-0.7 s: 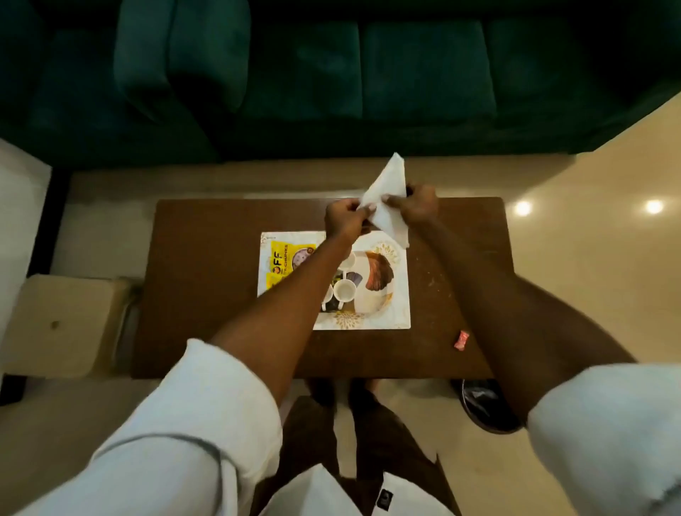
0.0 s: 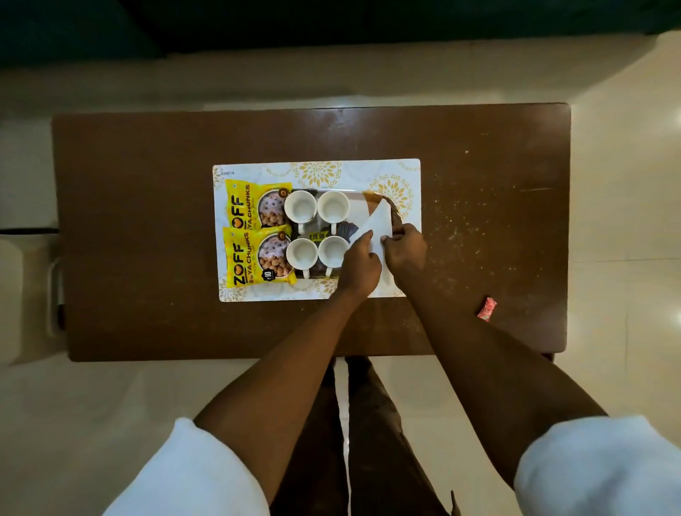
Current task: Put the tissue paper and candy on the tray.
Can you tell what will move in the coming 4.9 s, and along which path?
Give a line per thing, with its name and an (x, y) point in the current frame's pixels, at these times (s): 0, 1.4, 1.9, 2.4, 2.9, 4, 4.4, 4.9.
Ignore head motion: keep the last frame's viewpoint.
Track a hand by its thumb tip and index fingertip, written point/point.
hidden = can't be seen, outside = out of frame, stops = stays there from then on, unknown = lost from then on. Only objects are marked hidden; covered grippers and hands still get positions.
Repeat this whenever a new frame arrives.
red wrapped candy: (486, 309) (490, 310) (480, 301) (418, 249) (415, 239) stops
left hand: (369, 252)/(368, 233) (484, 306)/(476, 294) (477, 305)/(474, 298) (420, 260)/(421, 250) (417, 264)/(417, 242) (418, 264)/(416, 246) (358, 299)/(361, 295) (244, 283)/(244, 275)
right hand: (385, 237)/(394, 232) (506, 312)/(512, 308) (484, 309)/(486, 302) (428, 259)/(424, 250) (422, 247)/(421, 240) (423, 245)/(425, 239) (403, 268)/(405, 272) (390, 262)/(397, 261)

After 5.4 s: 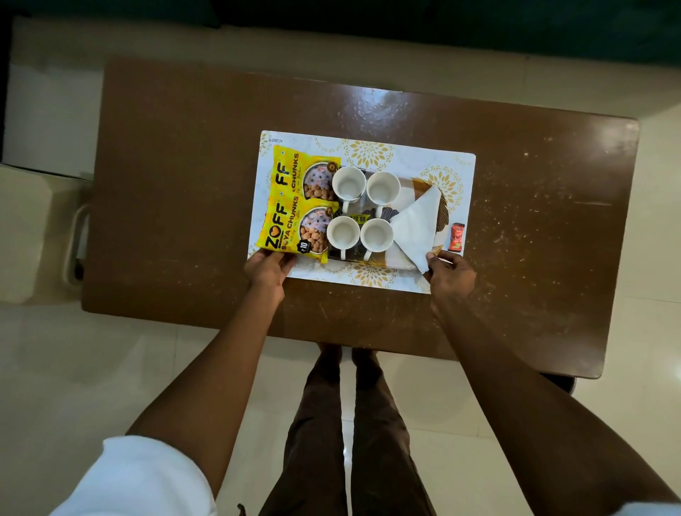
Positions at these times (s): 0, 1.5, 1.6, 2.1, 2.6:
left hand: (286, 253)/(283, 245) (269, 256)/(273, 246) (264, 244)/(269, 242) (263, 263)/(268, 264) outside
right hand: (430, 255)/(437, 255) (427, 252)/(436, 256) (424, 256)/(434, 258) (445, 261)/(449, 271) (536, 32)/(547, 22)

